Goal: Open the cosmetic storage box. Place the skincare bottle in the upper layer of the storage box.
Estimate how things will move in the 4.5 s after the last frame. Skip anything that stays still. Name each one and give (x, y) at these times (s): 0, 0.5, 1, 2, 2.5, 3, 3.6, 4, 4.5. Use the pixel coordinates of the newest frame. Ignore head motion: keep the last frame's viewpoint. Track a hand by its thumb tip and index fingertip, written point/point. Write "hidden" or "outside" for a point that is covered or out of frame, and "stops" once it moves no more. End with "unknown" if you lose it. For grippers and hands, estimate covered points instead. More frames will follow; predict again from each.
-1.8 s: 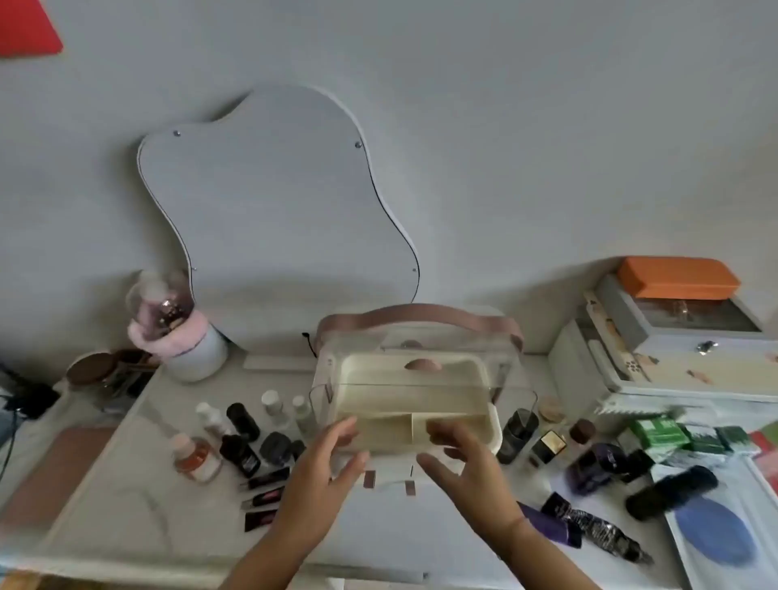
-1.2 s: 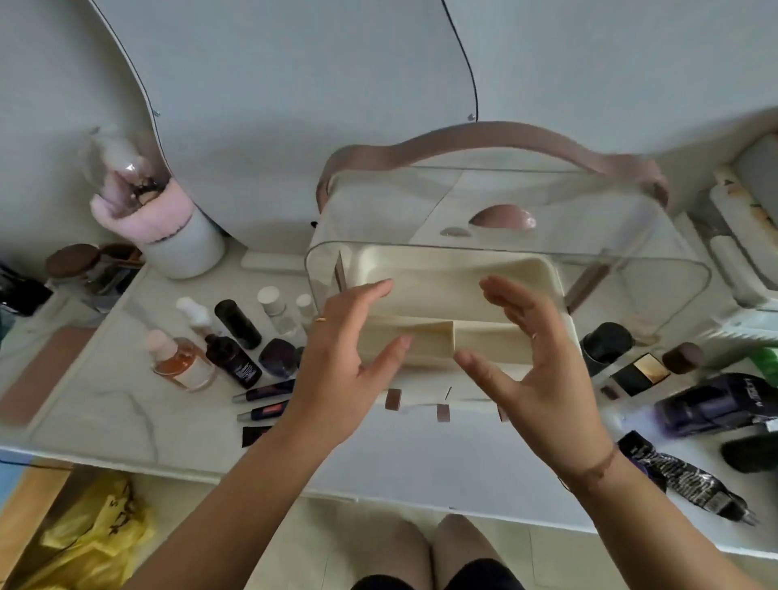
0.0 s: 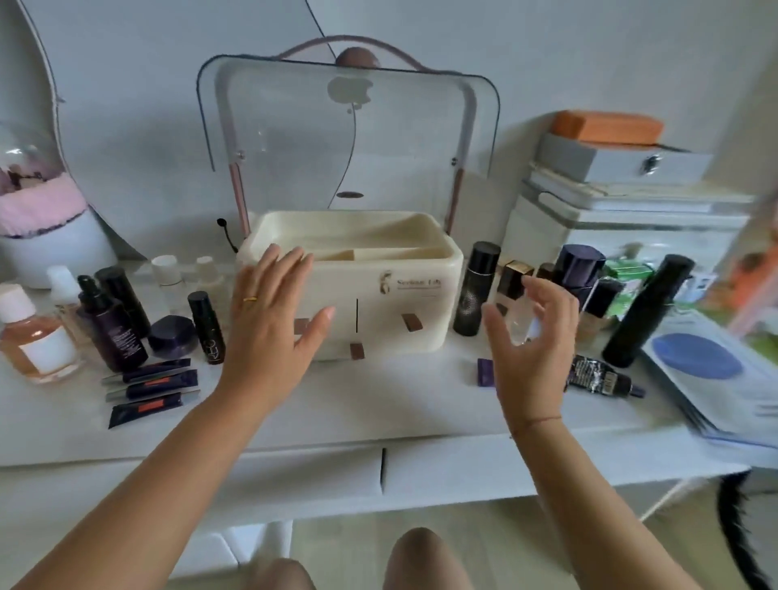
purple gradient skincare bottle: (574, 277) (567, 289) (570, 290) (323, 176) (294, 177) (274, 178) stops
left hand: (327, 302)/(306, 255) (328, 299)/(310, 257) (326, 297)/(314, 258) (273, 253)/(266, 227) (272, 254)/(257, 224) (271, 254)/(260, 226) (274, 259)/(264, 233) (280, 257)/(254, 231) (285, 265)/(273, 251)
right hand: (488, 304)/(522, 279) (545, 301)/(572, 294) (550, 300)/(572, 295) (317, 199)/(327, 156) (291, 191)/(295, 177) (280, 220)/(295, 207) (533, 257)/(553, 242) (626, 318)/(676, 313) (630, 318)/(653, 315)

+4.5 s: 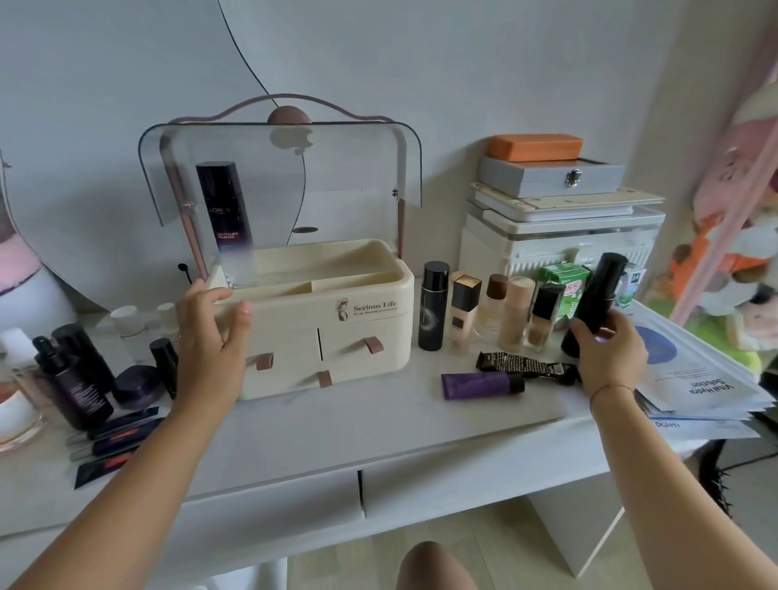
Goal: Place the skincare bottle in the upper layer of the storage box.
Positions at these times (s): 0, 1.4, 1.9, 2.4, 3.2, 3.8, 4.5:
tall slim black spray bottle: (593, 304) (262, 223) stops
black cylindrical pump bottle: (433, 307) (433, 307) (433, 307) (441, 261) (301, 430) (301, 430) (299, 406)
round black bottle cap: (436, 275) (436, 275) (436, 275) (460, 227) (269, 225) (292, 253) (350, 369)
left hand: (245, 304)/(233, 291) (246, 303)/(234, 289) (250, 306)/(233, 295) (251, 309)/(233, 294) (248, 280)/(197, 277) (263, 316)/(204, 288) (314, 422)/(302, 391)
right hand: (574, 316)/(594, 311) (266, 249)/(289, 239) (434, 275)/(450, 253) (447, 238)/(458, 224) (258, 239)/(277, 213) (281, 265)/(288, 243) (348, 382)/(341, 356)

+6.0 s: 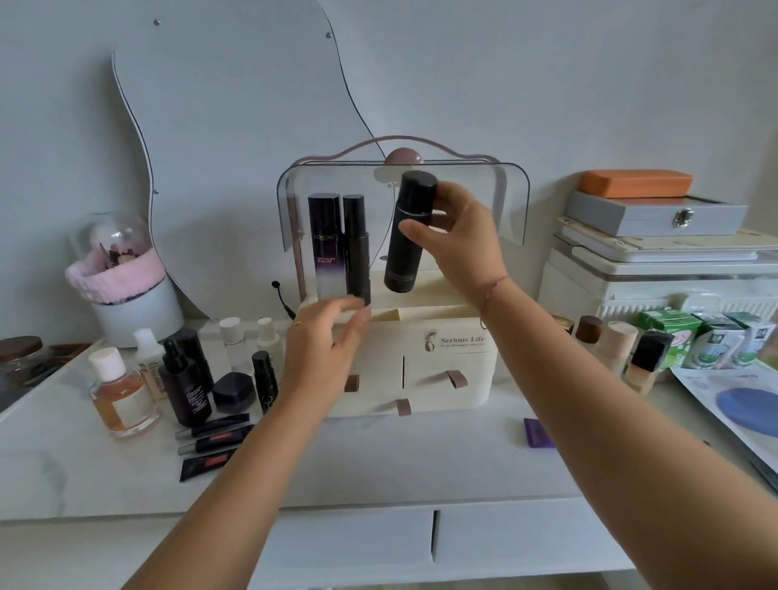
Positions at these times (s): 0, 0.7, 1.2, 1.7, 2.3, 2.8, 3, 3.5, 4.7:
black cylindrical pump bottle: (408, 234) (383, 258) stops
round black bottle cap: (417, 191) (383, 223) stops
square foundation bottle with black and gold cap: (563, 325) (563, 325) (557, 342) (552, 354) (477, 244) (407, 256) stops
left hand: (369, 307)/(367, 297) (357, 323)/(361, 313) (363, 326)/(361, 316) (362, 328)/(361, 316) (362, 327)/(361, 313) (357, 324)/(362, 315) stops
right hand: (404, 225)/(417, 189) (379, 284)/(388, 270) (483, 294)/(496, 272) (539, 363)/(562, 346) (456, 270)/(473, 228) (403, 272)/(408, 254) (408, 280)/(408, 264) (500, 294)/(506, 273) (592, 344)/(619, 327)

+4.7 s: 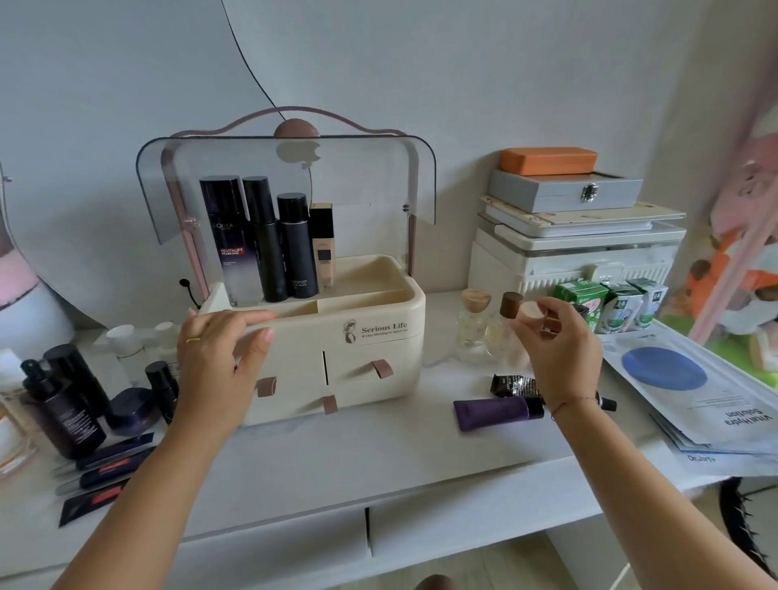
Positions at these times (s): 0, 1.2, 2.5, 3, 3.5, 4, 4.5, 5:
foundation bottle with beige cap: (526, 330) (347, 246) (342, 230) (342, 230) (342, 230) (348, 229) (346, 227) (345, 223)
foundation bottle with black square cap: hidden hidden (524, 282) (357, 255) (360, 255) (379, 247) (381, 243) (379, 240)
left hand: (267, 325)/(271, 316) (266, 325)/(274, 315) (270, 327)/(273, 320) (270, 309)/(280, 296) (354, 265)/(362, 271) (356, 268)/(359, 250) (366, 243)/(372, 251) (363, 221)/(371, 248)
right hand: (511, 320)/(536, 300) (351, 258)/(355, 266) (502, 289)/(533, 259) (339, 256)/(369, 247) (393, 272)/(385, 256) (401, 269)/(379, 268) (374, 279)/(365, 276) (358, 284)/(360, 287)

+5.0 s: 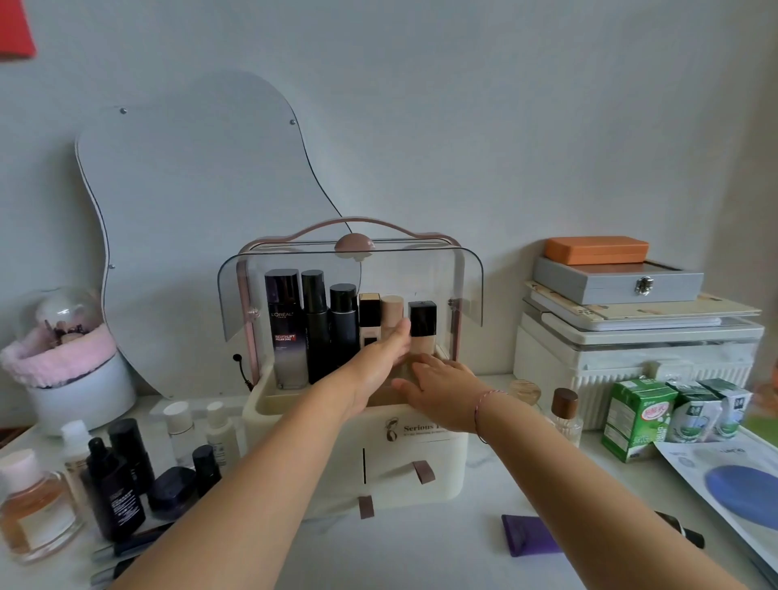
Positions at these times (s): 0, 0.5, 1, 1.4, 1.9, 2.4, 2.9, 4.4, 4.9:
foundation bottle with beige cap: (391, 319) (389, 322) (365, 334) stops
amber perfume bottle with pink cap: (35, 511) (35, 511) (35, 511) (35, 511) outside (238, 391) (328, 333) (283, 374) (283, 374)
dark purple dropper bottle: (114, 493) (114, 493) (114, 493) (114, 493) (114, 493) (114, 493) (114, 493) (94, 462) (261, 383)
left hand: (409, 316)/(415, 337) (407, 318)/(411, 338) (245, 469)/(252, 420) (56, 515)/(1, 497) (25, 519)/outside (279, 423)/(256, 377) (280, 435)/(286, 397) (111, 468)/(99, 441) (273, 394)/(272, 356)
right hand: (401, 376)/(403, 376) (386, 377)/(391, 378) (361, 442)/(360, 405) (347, 455)/(353, 405) (340, 459)/(351, 410) (219, 470)/(240, 361) (306, 361)/(335, 317) (317, 425)/(324, 405) (246, 385)/(241, 350)

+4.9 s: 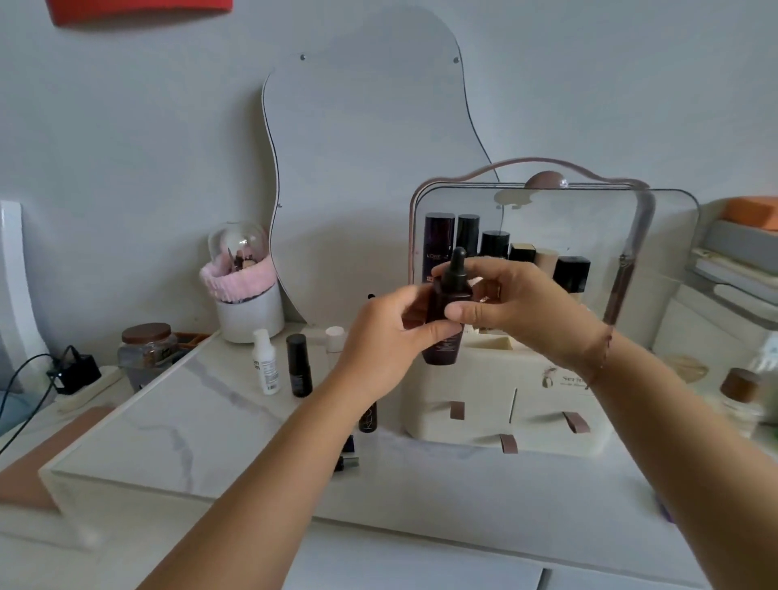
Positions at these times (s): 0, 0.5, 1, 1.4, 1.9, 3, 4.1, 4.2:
amber perfume bottle with pink cap: (465, 305) (465, 305) (465, 302) (464, 300) (468, 300) (497, 300) hidden hidden
dark purple dropper bottle: (447, 310) (439, 288) (434, 295) stops
short black bottle: (299, 365) (299, 365) (299, 365) (299, 365) (299, 365) (448, 309) (467, 304) (467, 304)
left hand: (458, 322)/(452, 288) (425, 355)/(425, 332) (412, 354)/(416, 330) (303, 342)/(300, 323) (309, 350)/(304, 334) (442, 300)/(417, 282) (436, 357)/(441, 337) (438, 357)/(443, 338)
right hand: (443, 309)/(431, 278) (434, 278)/(444, 253) (443, 289)/(445, 266) (466, 286)/(459, 269) (505, 345)/(492, 334) (491, 300)/(518, 279) (471, 286)/(478, 281) (478, 287)/(479, 287)

